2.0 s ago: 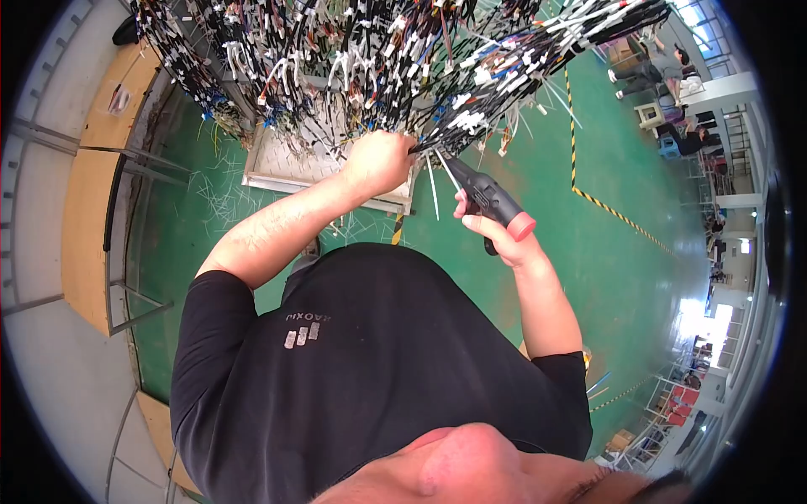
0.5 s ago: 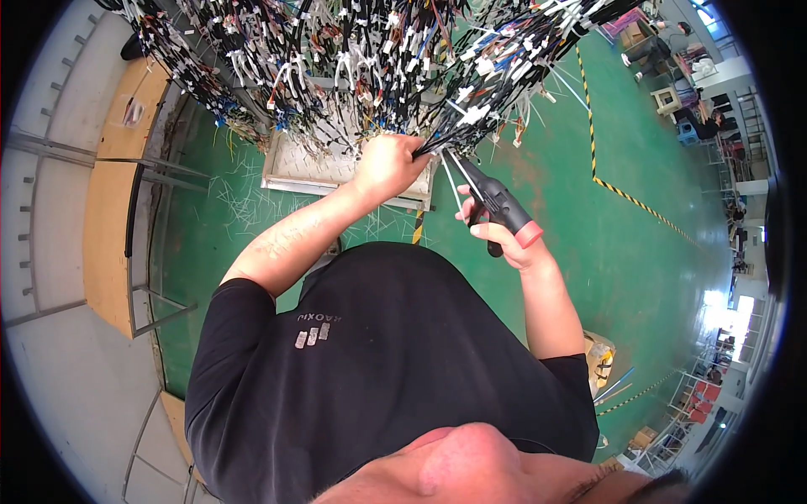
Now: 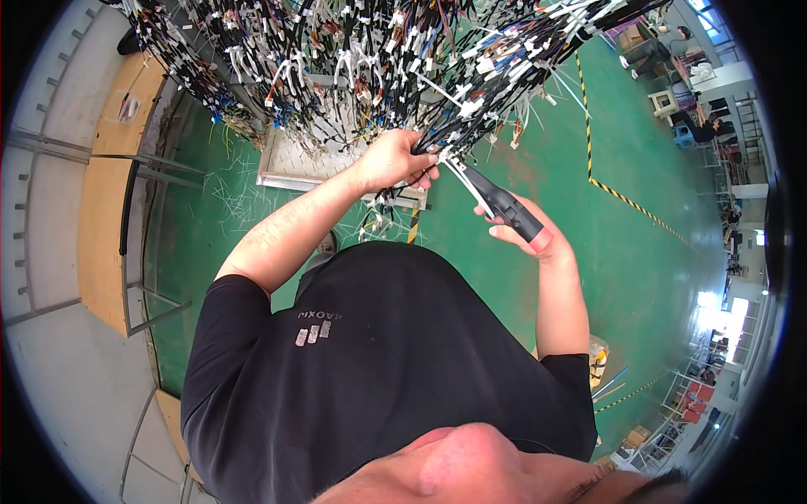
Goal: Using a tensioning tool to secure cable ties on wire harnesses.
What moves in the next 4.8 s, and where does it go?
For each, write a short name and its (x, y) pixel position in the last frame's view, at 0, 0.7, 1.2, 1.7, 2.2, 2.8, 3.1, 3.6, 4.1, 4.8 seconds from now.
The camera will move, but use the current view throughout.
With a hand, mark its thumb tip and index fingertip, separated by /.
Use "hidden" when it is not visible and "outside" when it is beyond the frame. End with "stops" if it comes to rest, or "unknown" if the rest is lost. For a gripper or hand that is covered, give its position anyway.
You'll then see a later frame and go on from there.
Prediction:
black cable tie gun with red cap: (506, 207) (500, 209) (485, 214) (487, 215) (501, 217) (479, 217) (478, 222) (493, 221) (551, 208) (553, 195)
bunch of black wire harnesses: (485, 101) (487, 102) (486, 97) (486, 95) (485, 98) (487, 96) (488, 95) (490, 105) (511, 97) (506, 80)
left hand: (435, 158)/(434, 162) (440, 164)/(417, 157) (434, 163)/(417, 156) (435, 162)/(417, 156) (433, 160)/(414, 158) (427, 155)/(414, 153) (427, 156)/(412, 155) (437, 172)/(459, 166) (468, 137)/(487, 161) (468, 154)/(460, 144)
right hand: (492, 231)/(482, 205) (485, 234)/(477, 204) (470, 223)/(472, 195) (470, 233)/(472, 205) (481, 239)/(475, 210) (467, 235)/(468, 203) (461, 229)/(472, 220) (491, 220)/(500, 199) (516, 219)/(525, 188) (531, 216)/(529, 182)

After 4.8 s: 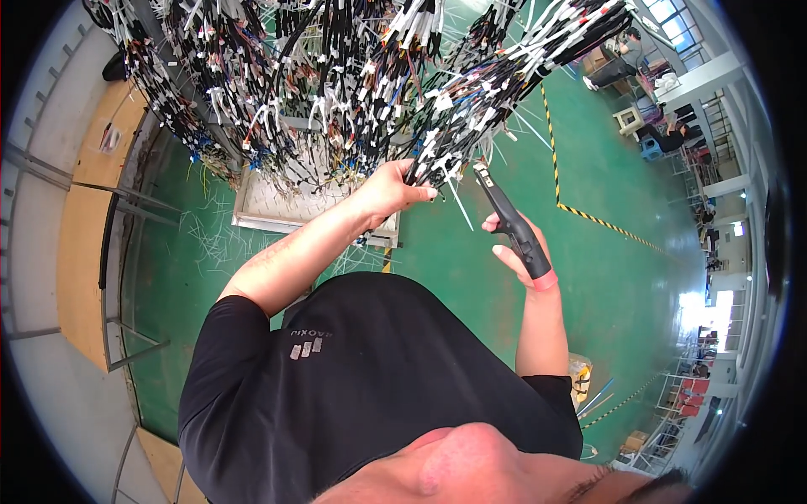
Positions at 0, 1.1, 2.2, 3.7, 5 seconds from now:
black cable tie gun with red cap: (516, 227) (494, 227) (487, 245) (421, 132) (450, 243)
bunch of black wire harnesses: (469, 122) (466, 121) (470, 124) (381, 142) (372, 156)
left hand: (435, 195)/(427, 185) (420, 195)/(423, 184) (419, 196)/(425, 186) (326, 256)/(339, 242) (242, 281)/(276, 336)
right hand: (495, 249)/(492, 217) (477, 249)/(467, 219) (467, 242)/(482, 234) (392, 168)/(379, 124) (424, 259)/(420, 223)

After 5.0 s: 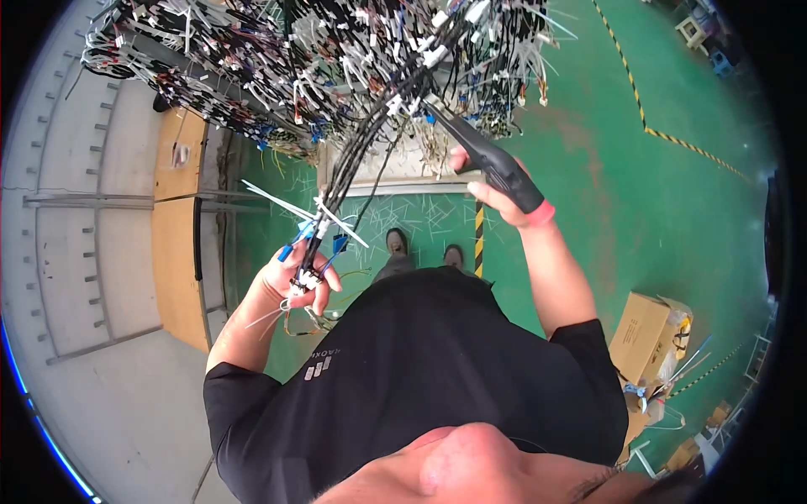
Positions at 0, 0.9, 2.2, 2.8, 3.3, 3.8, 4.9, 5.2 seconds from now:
black cable tie gun with red cap: (497, 165) (476, 158) (491, 165) (491, 148) (489, 151) (475, 160) (466, 162) (459, 166)
bunch of black wire harnesses: (397, 94) (379, 110) (423, 107) (435, 105) (441, 97) (446, 94) (442, 98) (437, 99)
left hand: (293, 238)/(334, 287) (290, 255)/(331, 307) (335, 266)/(365, 305) (368, 265)/(372, 288) (381, 269)/(356, 292) (380, 267)/(358, 288) (382, 269)/(360, 290) (382, 270)/(364, 290)
right hand: (472, 188)/(459, 149) (452, 184)/(429, 145) (463, 194)/(445, 156) (472, 181)/(448, 147) (466, 182)/(445, 156) (456, 178)/(448, 161) (458, 166)/(461, 152) (453, 165)/(454, 155)

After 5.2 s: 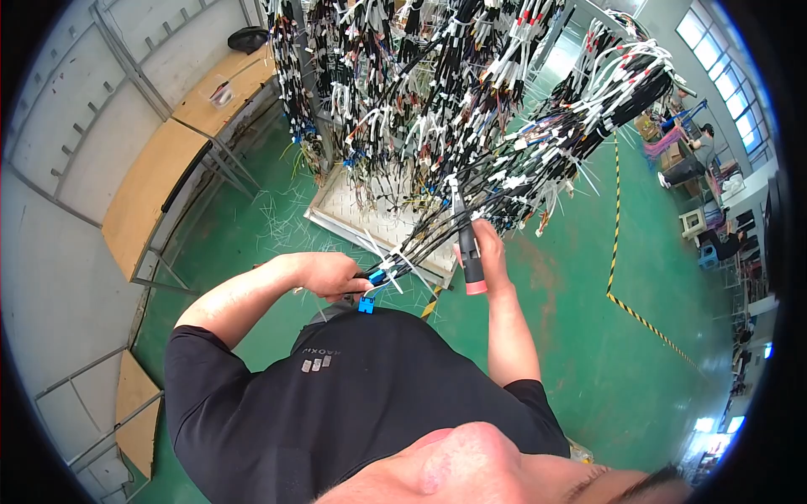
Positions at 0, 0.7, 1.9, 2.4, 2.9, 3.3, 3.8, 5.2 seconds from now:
black cable tie gun with red cap: (468, 243) (478, 242) (456, 266) (453, 281) (408, 304) (472, 305) (448, 297) (424, 298)
bunch of black wire harnesses: (485, 186) (486, 186) (469, 183) (457, 191) (453, 192) (460, 200) (471, 191) (461, 188)
left hand: (373, 288)/(345, 299) (373, 289)/(353, 300) (347, 252)/(350, 278) (340, 297)/(350, 280) (358, 278)/(359, 262) (364, 259)/(372, 262) (364, 253)/(378, 233) (367, 238)/(370, 250)
right hand: (464, 240)/(469, 233) (454, 249)/(460, 236) (462, 265)/(470, 250) (465, 283)/(467, 270) (413, 306)/(404, 289) (451, 324)/(443, 292) (424, 318)/(418, 281) (412, 304)/(418, 279)

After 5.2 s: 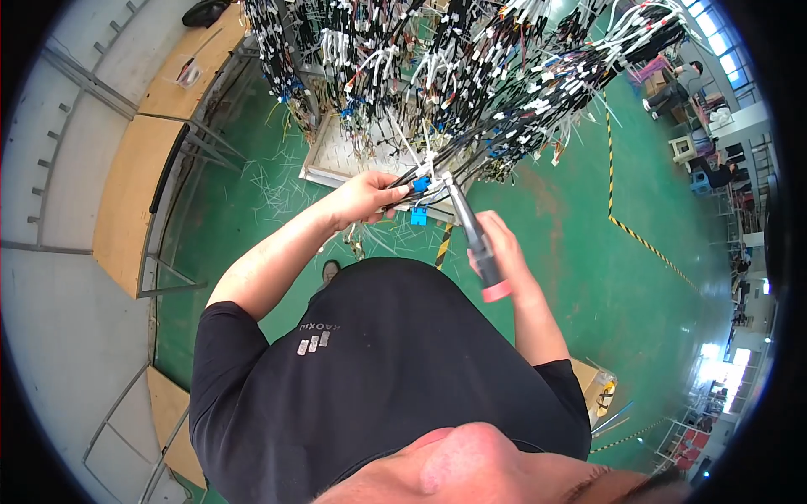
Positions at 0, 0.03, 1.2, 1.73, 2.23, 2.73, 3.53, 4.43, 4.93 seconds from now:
black cable tie gun with red cap: (478, 243) (467, 246) (502, 216) (490, 220) (480, 228) (456, 246) (508, 245) (483, 253) (480, 262)
bunch of black wire harnesses: (502, 126) (501, 127) (502, 132) (503, 131) (505, 131) (502, 132) (509, 141) (507, 134) (497, 138)
left hand: (409, 189)/(411, 201) (412, 192)/(410, 203) (404, 197)/(399, 189) (394, 189)/(399, 189) (399, 193)/(406, 189) (419, 200)/(408, 198) (426, 214)/(420, 214) (423, 209)/(421, 199) (415, 192)/(416, 201)
right hand: (466, 252)/(467, 224) (467, 249)/(467, 223) (487, 244)/(475, 217) (478, 245)/(464, 218) (455, 246)/(461, 241) (470, 243)/(470, 223) (490, 269)/(480, 241) (459, 263)/(463, 250) (464, 266)/(470, 243)

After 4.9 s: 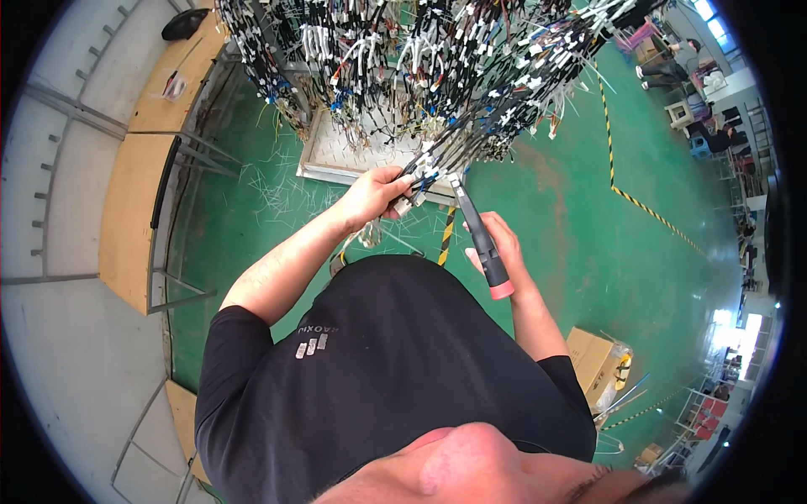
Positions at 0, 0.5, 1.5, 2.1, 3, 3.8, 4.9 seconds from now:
black cable tie gun with red cap: (484, 244) (497, 220) (456, 206) (462, 206) (480, 224) (476, 226) (467, 124)
bunch of black wire harnesses: (489, 116) (487, 108) (494, 92) (495, 92) (502, 98) (507, 94) (499, 79)
left hand: (410, 179)/(413, 188) (413, 190)/(404, 188) (386, 155)/(383, 177) (387, 160)/(387, 175) (397, 168)/(391, 196) (396, 160)/(394, 189) (334, 210)/(355, 181)
right hand: (467, 250)/(471, 226) (470, 240)/(468, 207) (433, 227)/(418, 186) (436, 223)/(425, 188) (454, 232)/(460, 220) (449, 236)/(449, 217) (443, 162)/(421, 130)

